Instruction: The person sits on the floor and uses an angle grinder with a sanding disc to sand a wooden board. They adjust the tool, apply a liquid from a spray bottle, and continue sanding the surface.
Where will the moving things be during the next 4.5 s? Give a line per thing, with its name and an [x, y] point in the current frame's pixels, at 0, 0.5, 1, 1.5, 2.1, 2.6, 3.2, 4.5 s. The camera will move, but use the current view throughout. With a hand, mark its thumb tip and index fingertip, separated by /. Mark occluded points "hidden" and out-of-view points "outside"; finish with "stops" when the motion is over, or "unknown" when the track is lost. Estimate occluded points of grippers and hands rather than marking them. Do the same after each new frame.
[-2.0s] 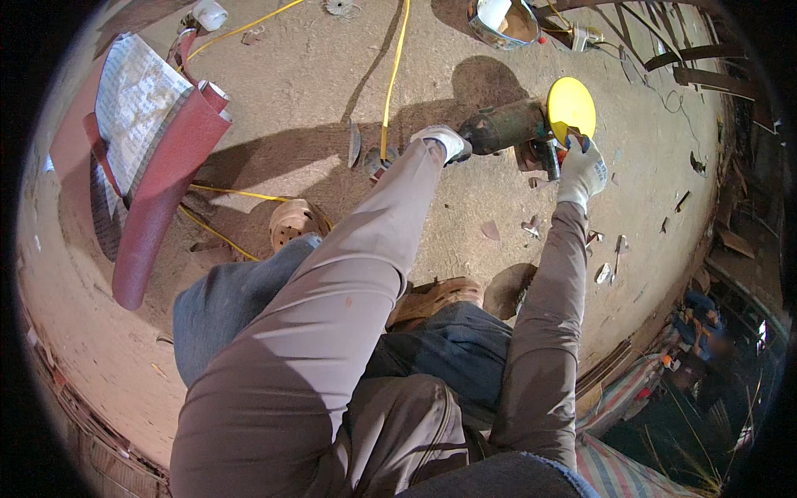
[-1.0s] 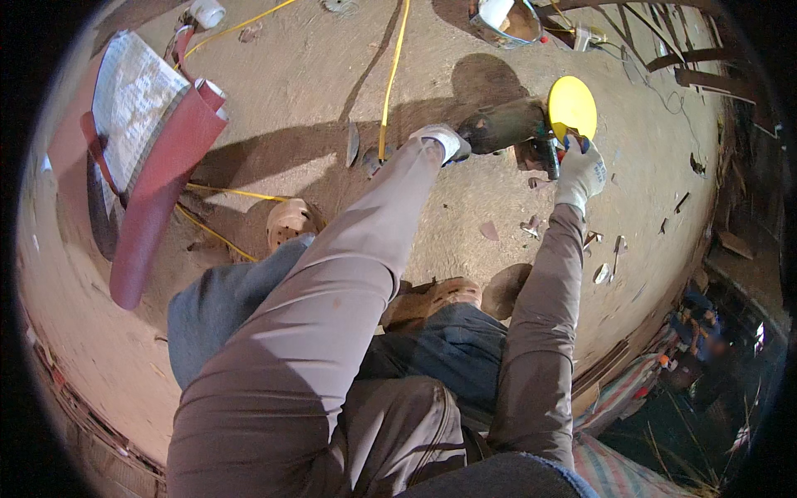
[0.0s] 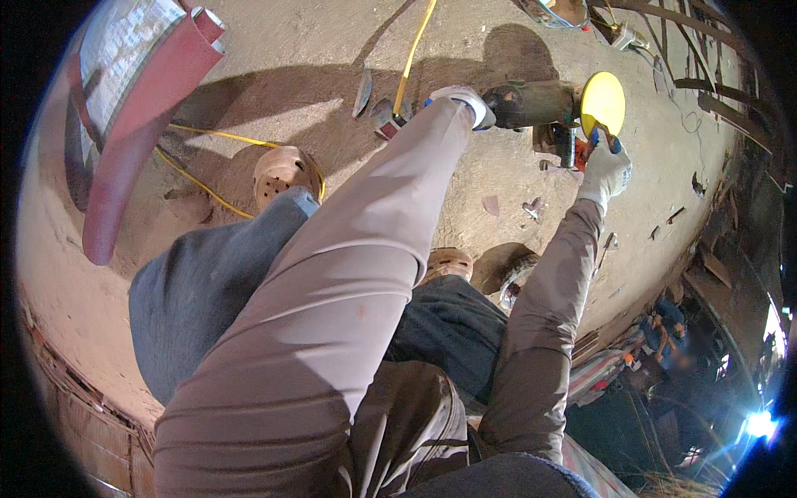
small folded sandpaper piece: [600, 132] [597, 132] [597, 131] [598, 129] [598, 130] [599, 131] [601, 164] [565, 143]
right hand: [598, 130]/[598, 136] [595, 130]/[597, 137] [595, 130]/[598, 138] [595, 129]/[598, 136] [595, 128]/[600, 135] [596, 130]/[601, 135] [613, 162]/[611, 161] [586, 146]/[584, 148]

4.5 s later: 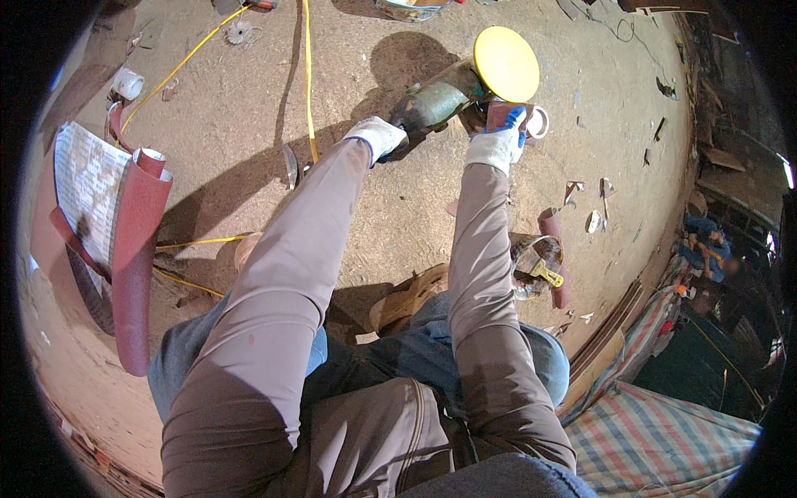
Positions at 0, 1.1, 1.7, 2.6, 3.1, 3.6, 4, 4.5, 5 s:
small folded sandpaper piece: [501, 117] [500, 120] [497, 116] [520, 74] [520, 77] [519, 74] [522, 78] [516, 91] [510, 90]
right hand: [520, 109]/[522, 112] [519, 114]/[519, 115] [517, 107]/[519, 109] [516, 75]/[530, 74] [518, 77]/[531, 77] [517, 76]/[530, 74] [518, 81]/[531, 79] [511, 93]/[524, 93] [504, 92]/[518, 91]

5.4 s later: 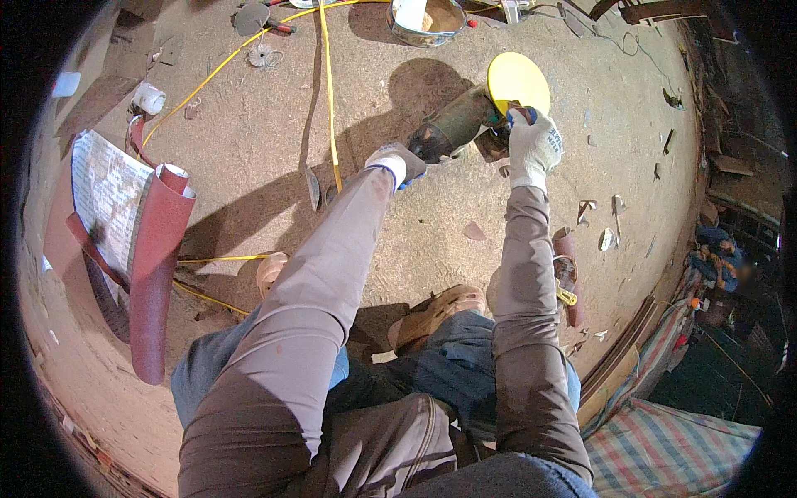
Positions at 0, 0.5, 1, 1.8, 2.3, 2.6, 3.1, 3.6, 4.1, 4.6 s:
small folded sandpaper piece: [518, 111] [519, 112] [520, 113] [574, 140] [560, 170] [580, 155] [515, 198] [478, 178] [497, 167] [486, 169]
half-round sandpaper piece: hidden hidden hidden hidden hidden hidden hidden [470, 202] [453, 194] [453, 194]
left hand: [418, 167]/[408, 176] [416, 170]/[406, 179] [414, 170]/[404, 179] [416, 165]/[403, 171] [417, 167]/[413, 175] [421, 166]/[413, 176] [453, 189]/[443, 155] [452, 170]/[451, 157] [473, 159]/[475, 149] [477, 164]/[465, 165]
right hand: [513, 111]/[528, 111] [514, 115]/[528, 115] [515, 117]/[529, 117] [569, 131]/[572, 131] [571, 159]/[572, 154] [602, 158]/[578, 141] [555, 210]/[535, 199] [501, 194]/[512, 168] [501, 169]/[499, 157] [497, 174]/[488, 149]

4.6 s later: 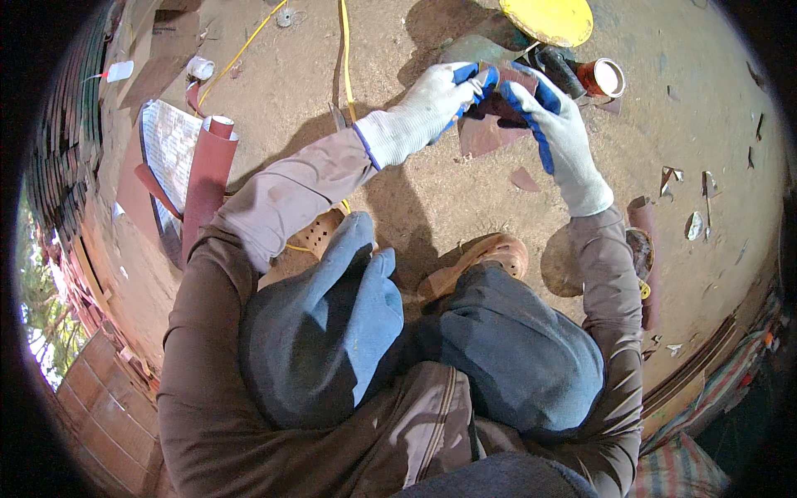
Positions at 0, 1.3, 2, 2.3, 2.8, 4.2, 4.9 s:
small folded sandpaper piece: [508, 90] [598, 80] [579, 58] [575, 55] [570, 56] [560, 49] [557, 50]
left hand: [494, 83]/[487, 89] [424, 130]/[412, 105] [449, 105]/[448, 122] [452, 109]/[447, 123] [453, 110]/[446, 125] [454, 116]/[449, 126] [455, 117]/[449, 127]
right hand: [514, 90]/[511, 68] [602, 87]/[609, 74] [587, 78]/[589, 57] [580, 79]/[579, 55] [574, 81]/[575, 55] [566, 71]/[565, 52] [561, 75]/[561, 51]

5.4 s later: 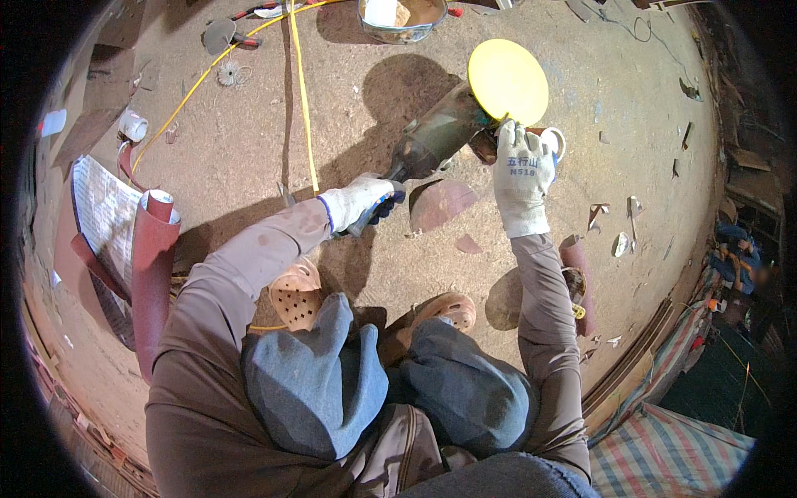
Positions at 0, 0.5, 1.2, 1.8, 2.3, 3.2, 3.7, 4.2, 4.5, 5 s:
small folded sandpaper piece: [506, 122] [504, 121] [532, 121] [514, 120] [539, 127] [517, 126] [513, 119] [508, 118] [513, 119] [492, 117]
left hand: [405, 189]/[401, 200] [406, 189]/[401, 198] [399, 195]/[387, 184] [386, 192]/[377, 176] [382, 193]/[374, 172] [382, 192]/[377, 174] [386, 194]/[377, 176] [384, 195]/[376, 177] [384, 194]/[376, 176] [384, 193]/[376, 170]
right hand: [507, 146]/[510, 125] [506, 144]/[509, 123] [533, 136]/[536, 118] [514, 145]/[516, 122] [535, 134]/[540, 125] [517, 148]/[520, 127] [512, 142]/[513, 121] [506, 139]/[509, 122] [508, 141]/[510, 122] [488, 140]/[490, 117]

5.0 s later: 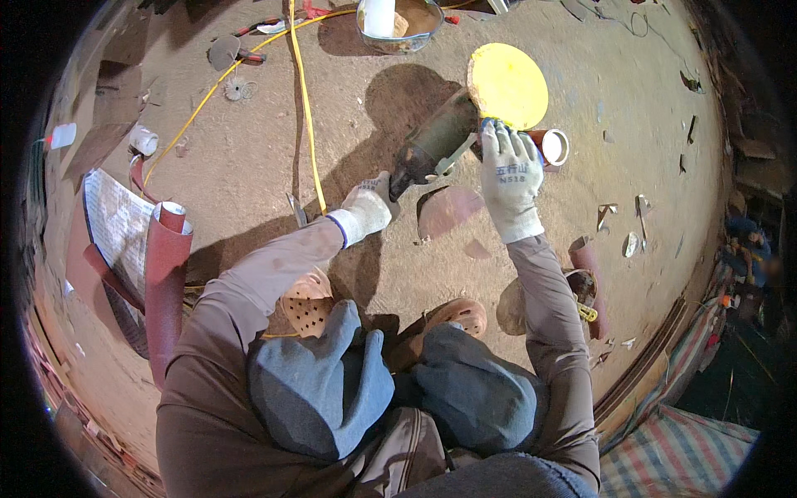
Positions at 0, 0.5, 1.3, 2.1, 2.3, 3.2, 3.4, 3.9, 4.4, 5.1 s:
green angle grinder with yellow disc: [441, 137] [439, 139] [444, 136] [455, 136] [449, 138] [471, 116] [469, 130] [496, 110] [610, 61] [80, 93]
small folded sandpaper piece: [493, 122] [479, 102] [525, 121] [504, 229] [509, 234] [539, 268] hidden hidden hidden hidden
white squeeze bottle with red cap: [62, 136] [62, 136] [62, 136] [62, 136] [62, 136] [62, 136] [62, 136] [63, 133] [175, 68] hidden
left hand: [392, 202]/[384, 179] [395, 206]/[383, 184] [398, 201]/[391, 186] [423, 198]/[397, 193] [409, 184]/[372, 183] [408, 361]/[409, 321] [306, 243]/[284, 207] [76, 118]/[59, 147] [188, 71]/[175, 64] unknown
right hand: [491, 145]/[491, 122] [483, 135]/[481, 111] [535, 139]/[534, 115] [495, 203]/[504, 187] [427, 206]/[424, 211] [400, 153]/[402, 168] [425, 160]/[425, 170] [510, 179]/[515, 169] [563, 151]/[579, 125] unknown

